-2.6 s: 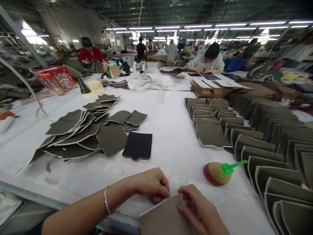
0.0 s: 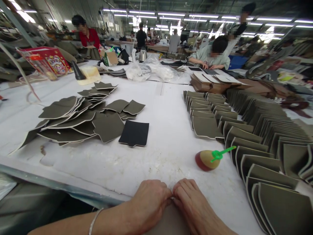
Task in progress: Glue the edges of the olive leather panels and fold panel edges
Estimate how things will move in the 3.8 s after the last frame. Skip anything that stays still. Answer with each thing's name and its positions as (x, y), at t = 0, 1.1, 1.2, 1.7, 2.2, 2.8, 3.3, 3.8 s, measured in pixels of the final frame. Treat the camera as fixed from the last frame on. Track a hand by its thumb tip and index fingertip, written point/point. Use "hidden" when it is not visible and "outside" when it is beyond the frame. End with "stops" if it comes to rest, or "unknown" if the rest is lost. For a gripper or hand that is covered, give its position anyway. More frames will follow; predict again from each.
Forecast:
beige leather panel: (169, 223) (177, 228) (177, 230) outside outside (171, 227) (168, 217) (161, 210)
left hand: (165, 198)/(164, 206) (174, 207)/(169, 215) (174, 207)/(170, 216) (176, 212)/(172, 219) (181, 213)/(173, 224) (171, 209)/(175, 213) (175, 198)/(167, 205) (168, 193)/(166, 199)
right hand: (179, 197)/(175, 205) (186, 209)/(190, 217) (188, 211)/(191, 218) (188, 211)/(190, 221) (187, 215)/(193, 228) (186, 214)/(183, 214) (182, 200)/(182, 212) (171, 193)/(172, 206)

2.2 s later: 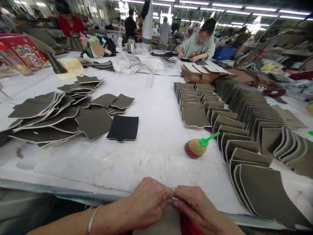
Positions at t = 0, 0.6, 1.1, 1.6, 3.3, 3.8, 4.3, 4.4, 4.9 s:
beige leather panel: (165, 222) (158, 213) (154, 205) (149, 200) hidden hidden (150, 172) (152, 175) (151, 185)
left hand: (169, 200)/(162, 210) (159, 196)/(163, 200) (161, 187)/(154, 194) (155, 183)/(153, 188) (127, 140)/(130, 142) (119, 147)/(122, 150) (139, 157)/(146, 156) (152, 157)/(159, 148) (156, 170)/(159, 172)
right hand: (174, 200)/(180, 211) (172, 200)/(170, 200) (167, 188)/(169, 199) (159, 182)/(160, 194) unknown

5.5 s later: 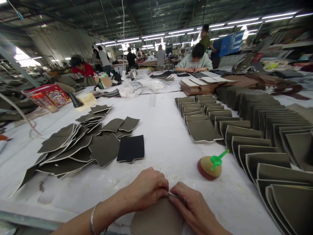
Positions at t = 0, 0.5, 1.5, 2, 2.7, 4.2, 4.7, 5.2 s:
beige leather panel: (159, 219) (165, 224) (163, 225) (157, 188) (157, 186) (157, 183) (157, 184) (157, 185)
left hand: (168, 195)/(165, 199) (162, 205)/(165, 206) (165, 198)/(166, 203) (169, 192)/(167, 199) (170, 188)/(167, 198) (171, 185)/(167, 197) (169, 186)/(167, 197) (169, 187)/(168, 198)
right hand: (169, 194)/(170, 203) (172, 199)/(175, 212) (179, 208)/(178, 217) (172, 193)/(171, 205) (171, 186)/(172, 201) stops

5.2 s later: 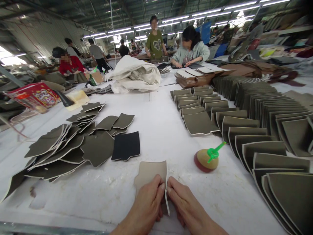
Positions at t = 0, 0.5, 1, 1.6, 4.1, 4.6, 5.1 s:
beige leather panel: (152, 183) (151, 183) (153, 182) (165, 214) outside hidden hidden
black leather panel: (126, 146) (126, 146) (126, 146) (126, 146) (126, 146) (151, 170) (163, 199)
right hand: (165, 185)/(168, 197) (165, 186)/(168, 197) (163, 191)/(170, 196) (176, 197)/(175, 194) unknown

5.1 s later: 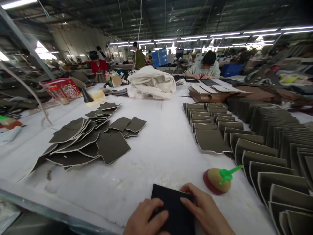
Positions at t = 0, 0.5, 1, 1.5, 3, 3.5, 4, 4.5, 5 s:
black leather panel: (172, 210) (160, 229) outside outside hidden hidden outside outside outside
right hand: (180, 196)/(180, 194) (177, 214)/(175, 212) (171, 223)/(167, 223) (172, 231)/outside unknown

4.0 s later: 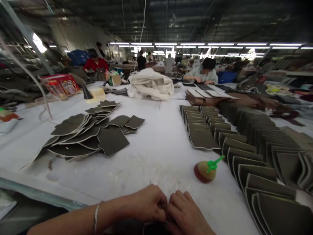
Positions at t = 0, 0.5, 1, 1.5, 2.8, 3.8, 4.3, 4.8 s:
black leather panel: (157, 230) outside outside (163, 225) (159, 234) outside outside outside
left hand: (164, 223)/(160, 220) (165, 217)/(163, 218) (167, 216)/(165, 218) (170, 198)/(158, 205) (167, 213)/(168, 218) (155, 218)/(157, 220) (154, 217)/(156, 224) (159, 208)/(161, 216)

